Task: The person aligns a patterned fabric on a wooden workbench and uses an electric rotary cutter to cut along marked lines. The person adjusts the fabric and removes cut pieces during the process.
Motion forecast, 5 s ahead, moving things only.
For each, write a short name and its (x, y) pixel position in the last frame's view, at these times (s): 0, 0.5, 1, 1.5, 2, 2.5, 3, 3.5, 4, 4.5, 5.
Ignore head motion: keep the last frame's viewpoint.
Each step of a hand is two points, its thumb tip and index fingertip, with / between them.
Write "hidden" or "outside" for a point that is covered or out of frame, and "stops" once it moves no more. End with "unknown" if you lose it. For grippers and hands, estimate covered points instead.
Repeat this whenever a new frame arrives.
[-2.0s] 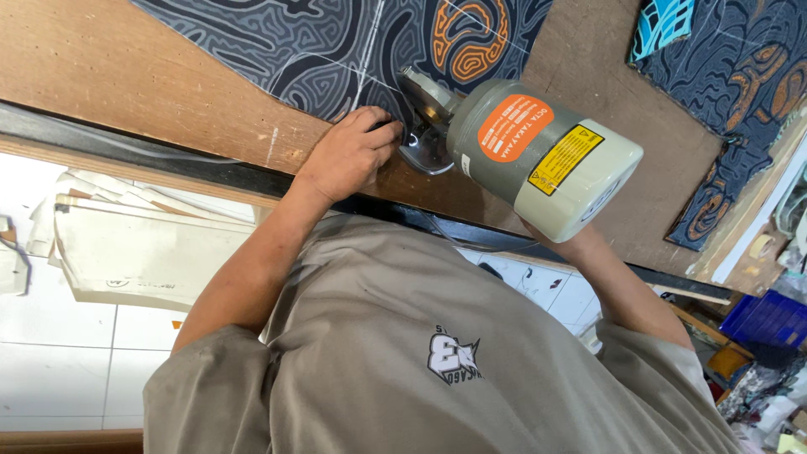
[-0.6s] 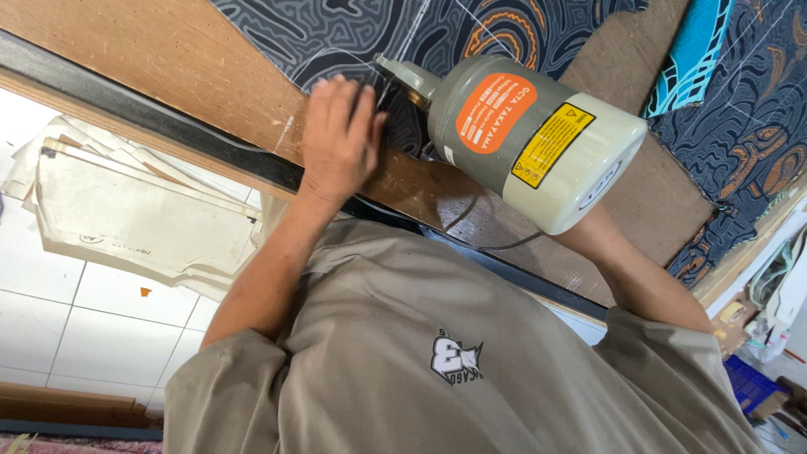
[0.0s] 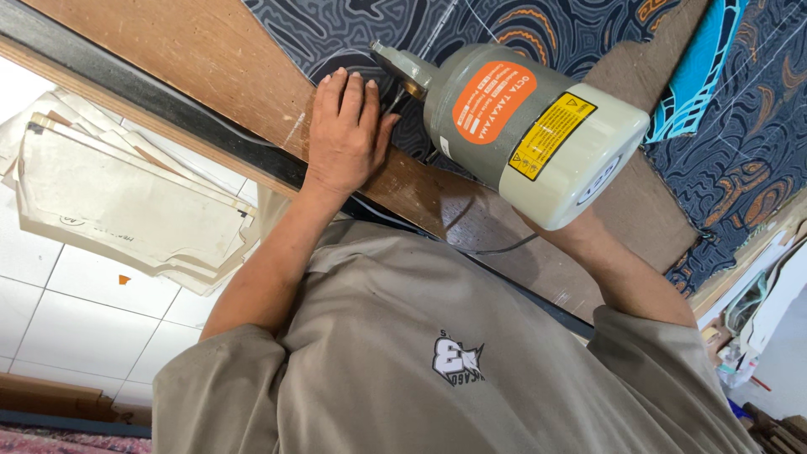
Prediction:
electric rotary fabric cutter: (514, 124) (503, 106) (512, 101) (519, 93) (524, 87) (529, 84) (525, 78) (516, 75) (504, 77) (490, 78) (438, 71)
dark fabric panel with orange swirls: (435, 35) (453, 25) (465, 19) (478, 10) (504, 3) (513, 2) (501, 2) (472, 158) (470, 156) (463, 155) outside
small dark fabric scrap: hidden hidden hidden hidden hidden (403, 139) (406, 142) (408, 147) (412, 152) stops
left hand: (394, 118)/(373, 82) (394, 120)/(372, 84) (390, 119)/(374, 89) (395, 126)/(378, 97) (396, 133)/(383, 107) (394, 135)/(385, 107) (396, 137)/(387, 111) (399, 141)/(392, 115) (403, 144)/(396, 120) (403, 143)/(394, 130) (391, 147)/(397, 128)
right hand: (518, 185)/(506, 171) (504, 171)/(491, 154) (516, 161)/(505, 146) (519, 155)/(514, 120) (533, 142)/(520, 102) (553, 108)/(534, 71) (550, 79)/(527, 50) (542, 67)/(524, 39) (549, 62)/(533, 39) (550, 55)/(538, 35) (528, 52)/(519, 34)

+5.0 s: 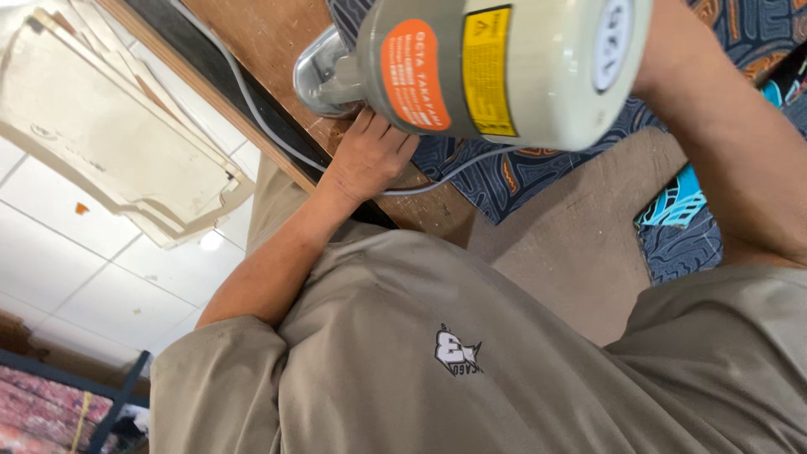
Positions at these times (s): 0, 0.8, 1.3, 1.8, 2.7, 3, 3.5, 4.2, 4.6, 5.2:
electric rotary fabric cutter: (464, 73) (544, 184) (517, 176) (415, 240) (520, 299) (504, 276) (550, 273) (568, 245) (564, 224) (542, 203)
dark fabric panel with orange swirls: (517, 166) (517, 166) (517, 166) (517, 166) outside outside outside outside outside outside
small dark fabric scrap: (429, 154) (390, 163) outside hidden hidden hidden hidden hidden hidden hidden
left hand: (404, 147)/(414, 129) (382, 148)/(375, 139) outside unknown
right hand: (562, 66)/(554, 45) (559, 232)/(566, 213) (551, 205)/(546, 201) (438, 274)/(442, 260) (464, 302)/(462, 308) (467, 291)/(472, 290) (509, 286)/(527, 283) (537, 266)/(555, 256) (547, 247)/(562, 235) (543, 231)/(563, 204)

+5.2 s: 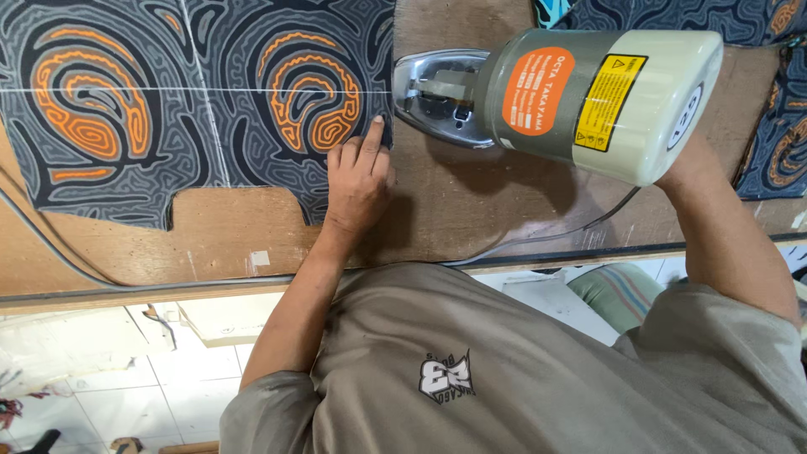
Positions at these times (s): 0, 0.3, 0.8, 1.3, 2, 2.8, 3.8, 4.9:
dark fabric panel with orange swirls: (202, 91) (203, 102) (208, 106) (211, 108) (212, 111) (223, 117) (211, 133) (215, 141)
left hand: (383, 161)/(381, 152) (389, 169)/(385, 163) (392, 169)/(388, 165) (396, 171)/(391, 164) (401, 170)/(395, 165) (409, 170)/(404, 163) (334, 125)/(258, 106) (346, 130)/(274, 115)

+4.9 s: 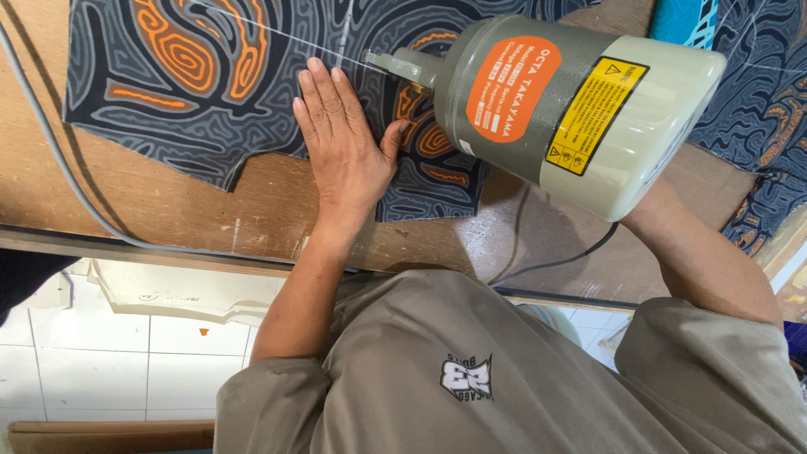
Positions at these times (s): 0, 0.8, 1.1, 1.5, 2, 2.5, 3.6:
electric rotary fabric cutter: hidden hidden (506, 78) (481, 70) (468, 59) (449, 52) (424, 34)
dark fabric panel with orange swirls: (322, 76) (319, 61) (328, 64) (325, 70) (327, 71) (332, 75) (342, 122)
left hand: (404, 119)/(331, 73) (404, 120)/(327, 64) (290, 86)/(171, 19) (296, 90)/(178, 28) (316, 95)/(201, 33) (336, 104)/(219, 47) (298, 91)/(200, 43)

